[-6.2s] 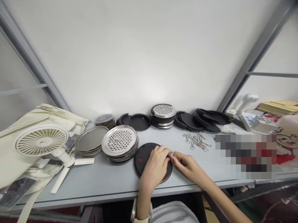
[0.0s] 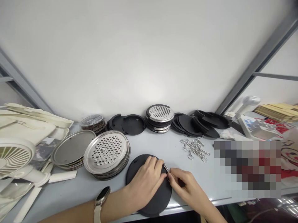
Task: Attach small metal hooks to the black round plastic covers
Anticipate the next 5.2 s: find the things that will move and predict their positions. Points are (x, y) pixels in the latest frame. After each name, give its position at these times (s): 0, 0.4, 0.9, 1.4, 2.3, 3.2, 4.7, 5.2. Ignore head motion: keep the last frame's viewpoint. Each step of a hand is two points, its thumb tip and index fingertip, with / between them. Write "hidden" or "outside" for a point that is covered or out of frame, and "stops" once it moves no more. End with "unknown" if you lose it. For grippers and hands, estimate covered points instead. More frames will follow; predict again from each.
small metal hook: (167, 170) (167, 171) (167, 174) (169, 175) (169, 172) (169, 174) stops

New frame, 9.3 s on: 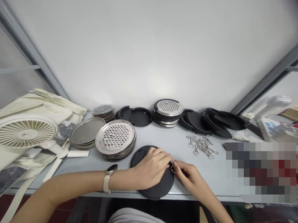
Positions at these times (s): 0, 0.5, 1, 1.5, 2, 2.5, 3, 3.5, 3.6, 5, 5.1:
left hand: (167, 165)/(174, 164) (167, 166)/(174, 164) (167, 165)/(173, 164) (166, 166)/(173, 165) (164, 167)/(172, 168) (163, 167)/(169, 168) (164, 168)/(169, 168) (164, 167)/(170, 167) (163, 168)/(170, 166) (161, 165)/(170, 164) (163, 164)/(170, 163)

